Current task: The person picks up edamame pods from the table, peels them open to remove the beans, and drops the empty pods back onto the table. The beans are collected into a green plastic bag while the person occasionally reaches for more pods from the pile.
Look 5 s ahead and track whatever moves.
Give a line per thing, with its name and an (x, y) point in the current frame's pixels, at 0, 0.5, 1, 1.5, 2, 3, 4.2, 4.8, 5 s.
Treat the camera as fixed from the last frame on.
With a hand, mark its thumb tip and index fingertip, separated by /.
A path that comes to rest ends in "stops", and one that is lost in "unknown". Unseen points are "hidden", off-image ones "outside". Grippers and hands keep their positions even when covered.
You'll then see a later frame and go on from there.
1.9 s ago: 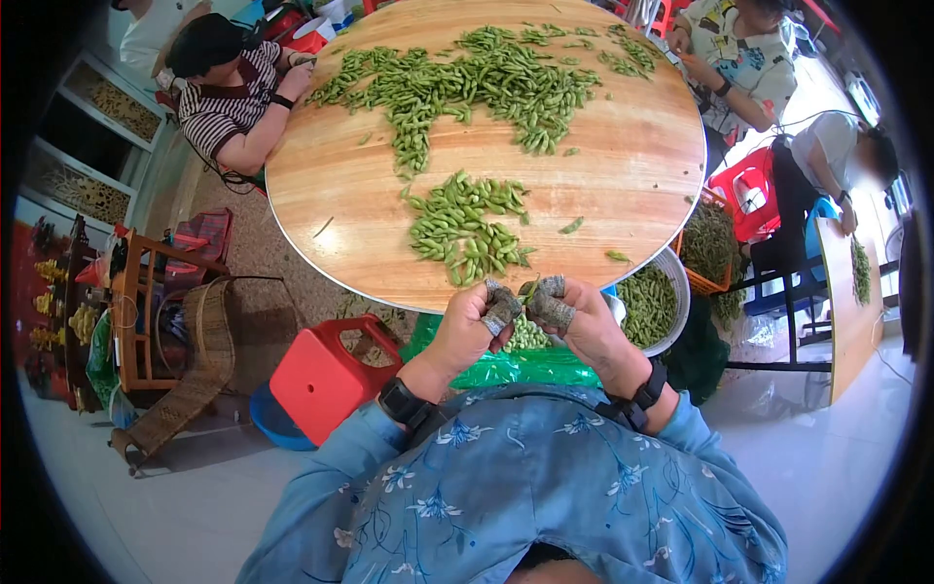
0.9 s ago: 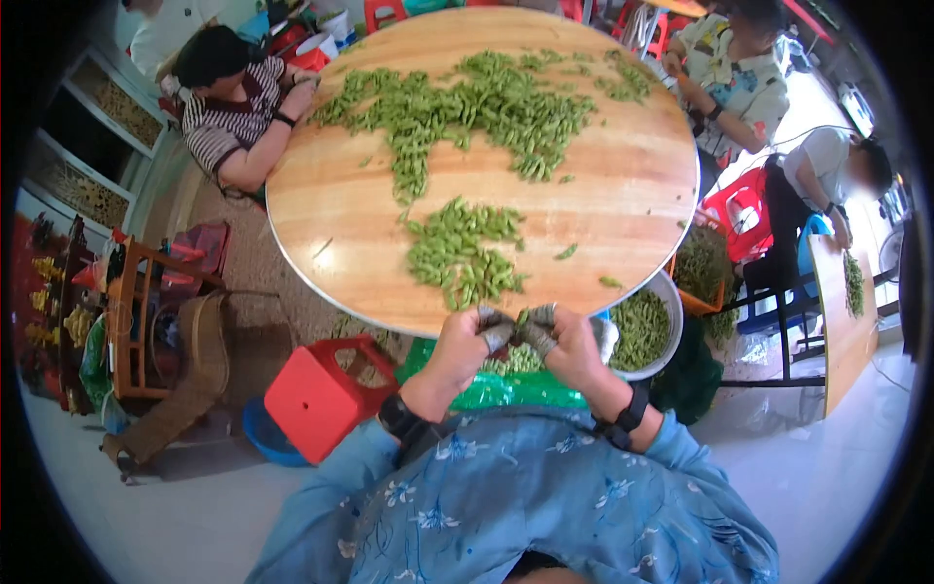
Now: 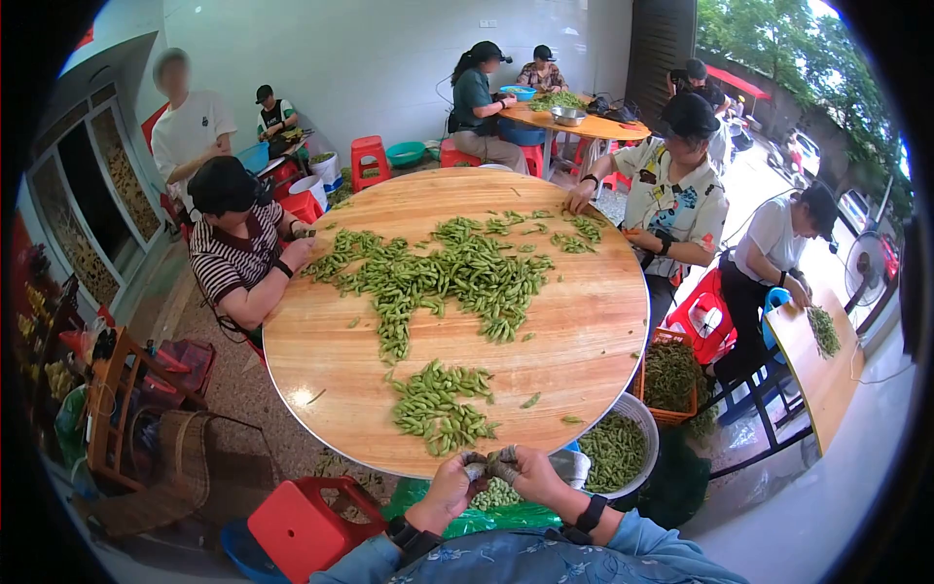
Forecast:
left hand: (481, 464)/(483, 457) (477, 465)/(480, 458) (488, 467)/(487, 459) (491, 473)/(489, 460) (492, 475)/(490, 460) (490, 467)/(491, 456) (431, 389)/(430, 384) (469, 457)/(473, 446) (477, 462)/(480, 452)
right hand: (496, 466)/(492, 466) (521, 444)/(500, 452) (501, 466)/(495, 462) (508, 464)/(498, 464) (500, 469)/(494, 468) (496, 465)/(498, 458) (558, 455)/(560, 457) (486, 439)/(480, 437) (495, 449)/(487, 448)

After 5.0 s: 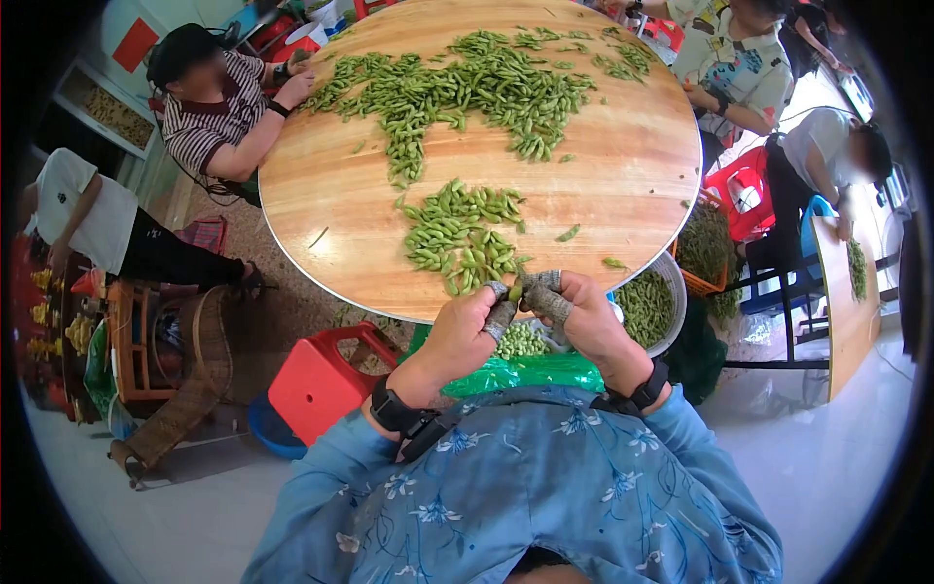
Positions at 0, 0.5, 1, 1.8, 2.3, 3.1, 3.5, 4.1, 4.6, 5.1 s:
green edamame pod: (515, 291) (538, 307) (533, 303) (535, 320) (526, 312) (521, 326) hidden hidden hidden hidden
left hand: (507, 312)/(512, 298) (524, 319)/(528, 321) (516, 329)/(516, 312) (519, 338)/(522, 327) (512, 314)/(523, 320) (519, 325)/(524, 324) (520, 332)/(525, 323) (479, 254)/(480, 249) (489, 253)/(490, 249) (512, 312)/(509, 297)
right hand: (532, 296)/(521, 293) (554, 310)/(540, 302) (555, 310)/(542, 306) (549, 322)/(540, 321) (546, 315)/(538, 315) (529, 334)/(531, 336) (545, 323)/(544, 326) (642, 322)/(641, 317) (556, 298)/(548, 293) (533, 316)/(526, 322)

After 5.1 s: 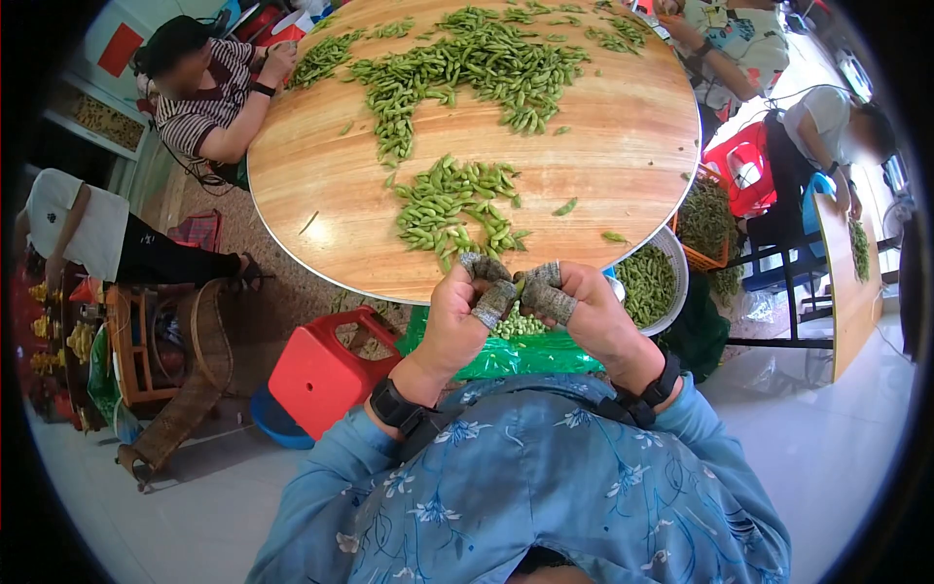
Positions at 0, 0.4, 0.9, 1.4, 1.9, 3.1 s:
green edamame pod: (518, 286) (527, 308) (527, 306) (530, 320) (520, 325) hidden
left hand: (508, 289)/(504, 273) (525, 316)/(517, 294) (518, 308)/(518, 305) (528, 331)/(529, 330) (520, 330)/(524, 326) (493, 288)/(490, 281)
right hand: (530, 292)/(523, 299) (541, 308)/(536, 310) (538, 316)/(533, 312) (535, 324)/(531, 321) (526, 333)/(527, 328) (668, 274)/(671, 272)

